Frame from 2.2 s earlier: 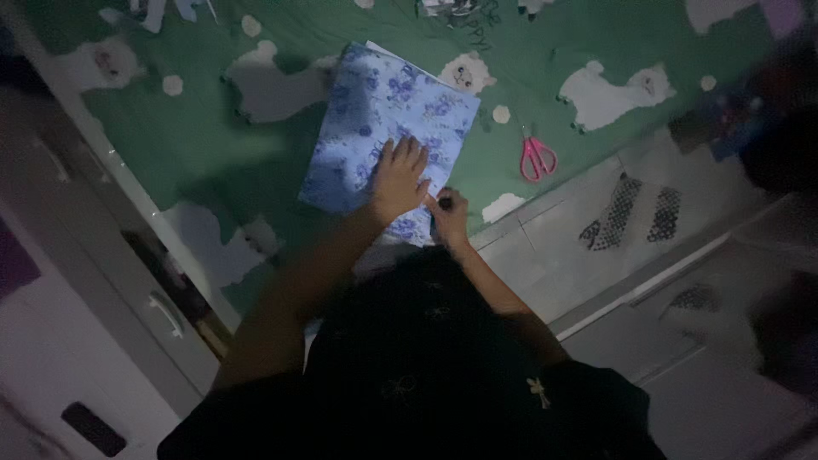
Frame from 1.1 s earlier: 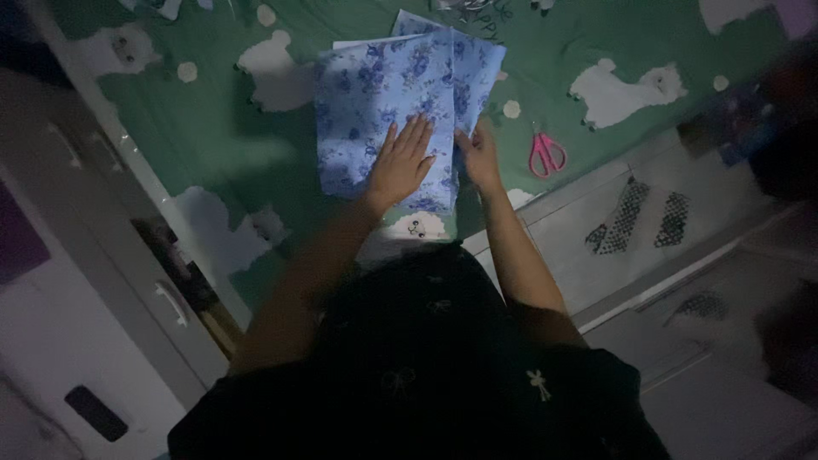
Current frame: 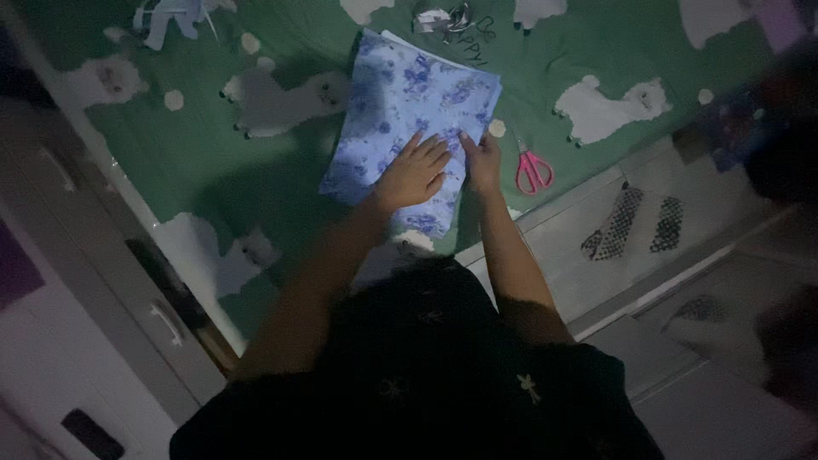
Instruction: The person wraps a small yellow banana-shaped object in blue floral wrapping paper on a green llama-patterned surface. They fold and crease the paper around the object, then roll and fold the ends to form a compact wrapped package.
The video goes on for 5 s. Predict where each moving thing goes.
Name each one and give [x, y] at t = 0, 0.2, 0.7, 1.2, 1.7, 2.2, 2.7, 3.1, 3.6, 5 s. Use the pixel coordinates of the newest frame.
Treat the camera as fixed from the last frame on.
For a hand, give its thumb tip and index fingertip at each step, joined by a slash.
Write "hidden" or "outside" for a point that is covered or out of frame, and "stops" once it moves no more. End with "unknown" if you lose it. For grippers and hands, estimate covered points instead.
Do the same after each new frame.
blue floral wrapping paper: [412, 128] [407, 130] [408, 131] [402, 135] [402, 123] [401, 128] [399, 122] [397, 116] [407, 134] [402, 143]
left hand: [442, 174]/[446, 152] [435, 178]/[441, 155] [417, 176]/[393, 152] [400, 184]/[377, 161] [414, 171]/[395, 146] [378, 181]/[367, 145] [399, 148]/[354, 140] [397, 147]/[347, 143] [413, 170]/[401, 144] [354, 195]/[361, 192]
right hand: [462, 134]/[472, 144] [465, 144]/[495, 130] [441, 150]/[449, 153] [433, 158]/[422, 158] [453, 146]/[430, 146] [385, 191]/[396, 166] [391, 198]/[397, 202] [412, 156]/[416, 137] [436, 156]/[418, 151] [397, 155]/[421, 150]

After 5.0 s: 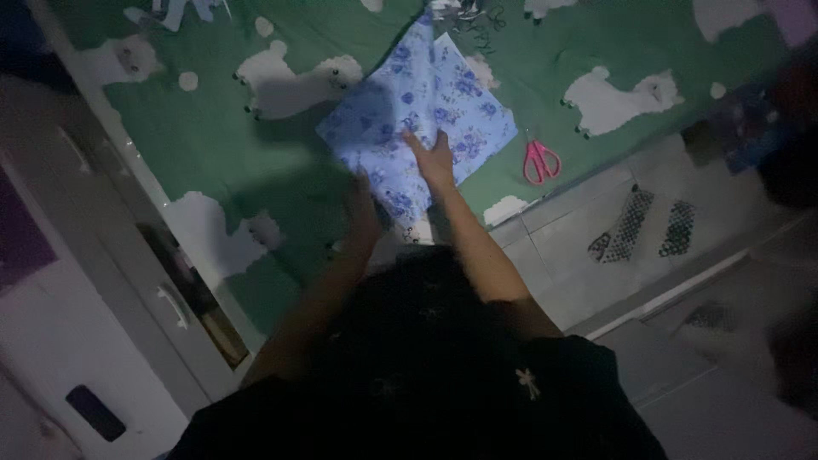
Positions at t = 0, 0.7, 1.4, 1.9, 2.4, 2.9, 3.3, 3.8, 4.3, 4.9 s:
left hand: [364, 176]/[371, 175] [423, 211]/[417, 192] [414, 228]/[411, 217] [432, 229]/[431, 224] [398, 178]/[395, 154] [384, 167]/[366, 139] [381, 171]/[364, 143] [345, 119]/[341, 107] [384, 145]/[376, 118] [418, 172]/[421, 144]
right hand: [408, 137]/[432, 134] [421, 131]/[424, 136] [414, 136]/[432, 144] [402, 143]/[413, 144] [407, 150]/[409, 153] [416, 141]/[409, 143] [398, 159]/[403, 144] [399, 170]/[441, 154] [402, 172]/[435, 149] [440, 172]/[439, 162]

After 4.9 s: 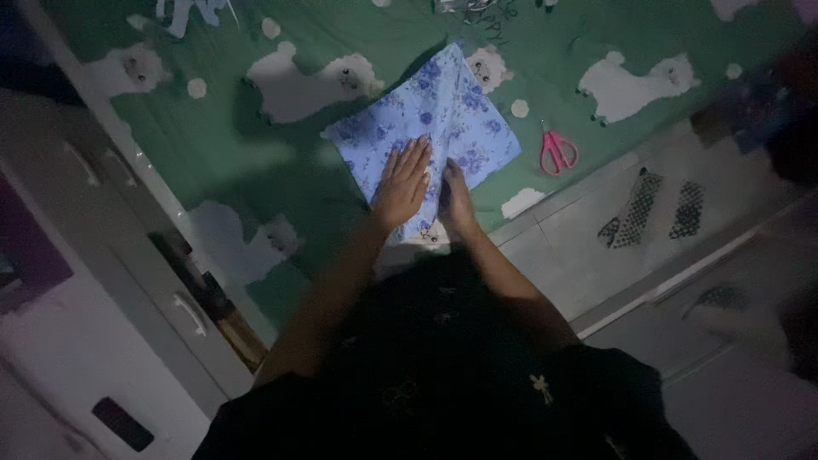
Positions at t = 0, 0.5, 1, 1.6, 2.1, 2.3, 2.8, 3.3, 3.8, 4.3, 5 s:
blue floral wrapping paper: [424, 138] [428, 137] [425, 130] [422, 130] [428, 130] [424, 128] [418, 127] [421, 129] [408, 134] [414, 127] [428, 119]
left hand: [426, 175]/[428, 146] [428, 171]/[429, 144] [431, 172]/[430, 142] [438, 176]/[442, 147] [448, 180]/[445, 144] [445, 177]/[442, 142] [442, 174]/[438, 139] [444, 177]/[442, 141] [437, 182]/[432, 161] [442, 182]/[438, 137] [440, 170]/[427, 129]
right hand: [448, 172]/[446, 161] [426, 227]/[449, 178] [450, 186]/[459, 156] [487, 155]/[510, 147] [475, 170]/[476, 161] [458, 176]/[458, 170] [466, 166]/[464, 171] [470, 174]/[468, 181] [445, 182]/[452, 160] [463, 172]/[454, 174] [480, 157]/[468, 154]

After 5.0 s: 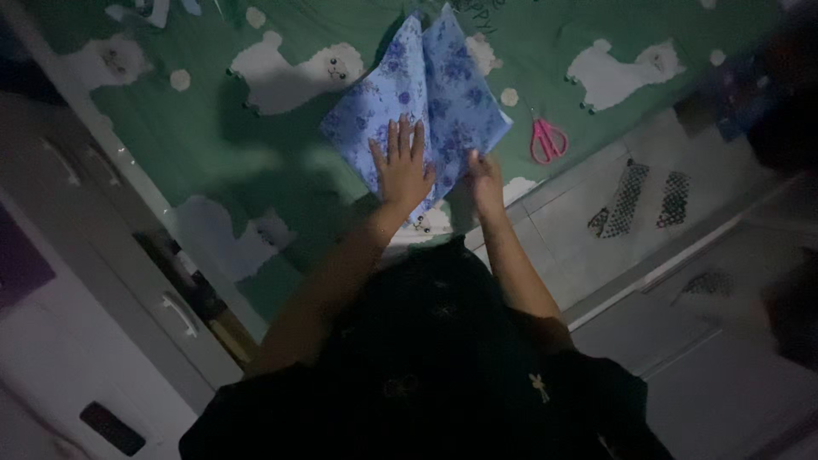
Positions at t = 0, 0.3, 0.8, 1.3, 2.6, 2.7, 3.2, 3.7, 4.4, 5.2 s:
left hand: [432, 164]/[418, 123] [432, 162]/[420, 122] [440, 183]/[423, 181] [436, 183]/[422, 183] [423, 191]/[415, 194] [426, 187]/[421, 188] [435, 168]/[434, 167] [432, 170]/[433, 164] [438, 159]/[431, 160] [425, 169]/[418, 169]
right hand: [473, 151]/[461, 148] [499, 136]/[487, 139] [463, 157]/[464, 166] [459, 137]/[460, 148] [457, 129]/[460, 131] [468, 129]/[475, 126] [427, 203]/[429, 210] [425, 224]/[425, 215] [430, 201]/[430, 212] [403, 207]/[434, 168]

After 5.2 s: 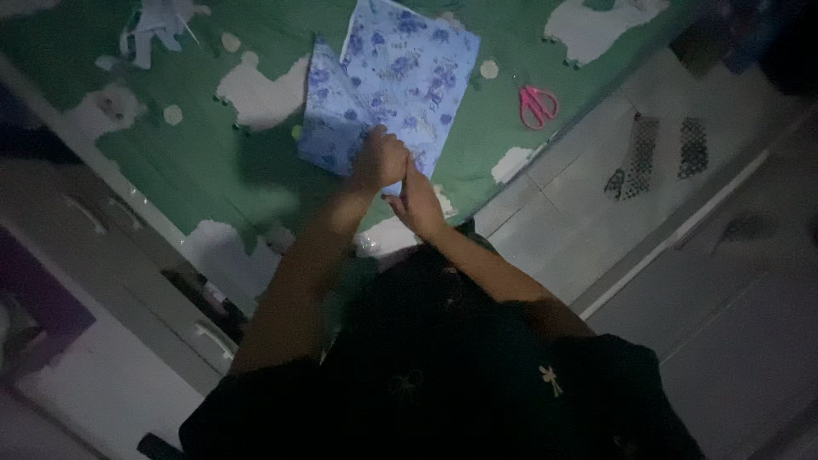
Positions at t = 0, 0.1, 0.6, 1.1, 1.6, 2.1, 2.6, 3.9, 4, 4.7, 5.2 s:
blue floral wrapping paper: [387, 97] [389, 99] [386, 94] [385, 88] [386, 86] [398, 96] [393, 93] [370, 86] [369, 88] [359, 89] [352, 89]
yellow banana-shaped object: [297, 132] [298, 131] [297, 132] [296, 124] [296, 121] [309, 122] [307, 106] [285, 116] [286, 112] [288, 96] [288, 100]
left hand: [407, 156]/[400, 157] [408, 156]/[400, 157] [407, 143]/[412, 123] [310, 130]/[316, 136] [299, 131]/[308, 143] [391, 182]/[395, 151] [403, 168]/[405, 139] [394, 157]/[385, 129] [396, 154]/[386, 130] [392, 143]/[387, 121] [337, 164]/[327, 148]
right hand: [390, 199]/[414, 154] [388, 198]/[415, 153] [376, 185]/[398, 146] [378, 183]/[396, 139] [385, 185]/[400, 131] [394, 178]/[408, 138] [422, 153]/[422, 140] [401, 142]/[400, 130] [403, 147]/[399, 134] [384, 181]/[393, 145] [363, 172]/[370, 134]

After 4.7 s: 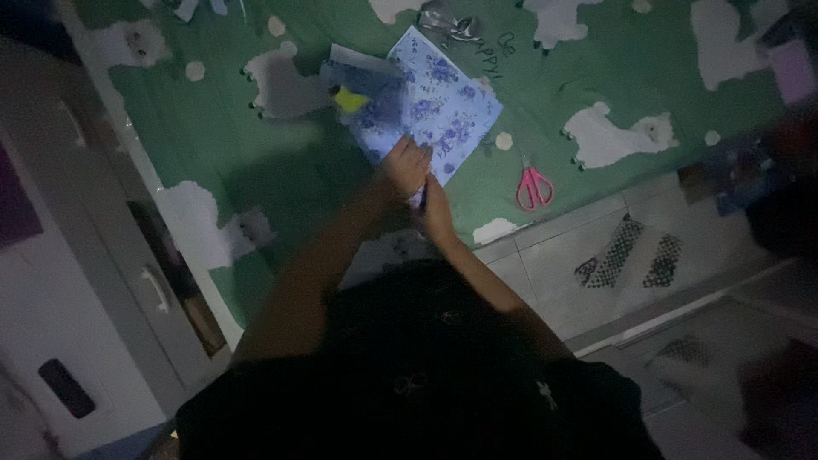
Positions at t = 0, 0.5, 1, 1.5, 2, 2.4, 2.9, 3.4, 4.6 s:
blue floral wrapping paper: [414, 115] [409, 113] [400, 125] [390, 125] [405, 110] [396, 115] [396, 134] [404, 132] [425, 122]
yellow banana-shaped object: [349, 100] [349, 103] [369, 87] [375, 88] [370, 162] [371, 161] [399, 65] [405, 53] [383, 81]
left hand: [427, 171]/[430, 151] [372, 173]/[366, 156] [359, 157]/[387, 151] [371, 159]/[389, 148] [365, 151]/[393, 145] [368, 151]/[399, 146] [367, 161]/[400, 154] [363, 156]/[403, 145] [376, 135]/[381, 130]
right hand: [406, 203]/[425, 173] [393, 188]/[410, 156] [397, 191]/[418, 152] [395, 187]/[420, 151] [399, 214]/[427, 167] [404, 222]/[424, 167] [413, 183]/[431, 154] [401, 165]/[419, 142] [406, 181]/[443, 139]

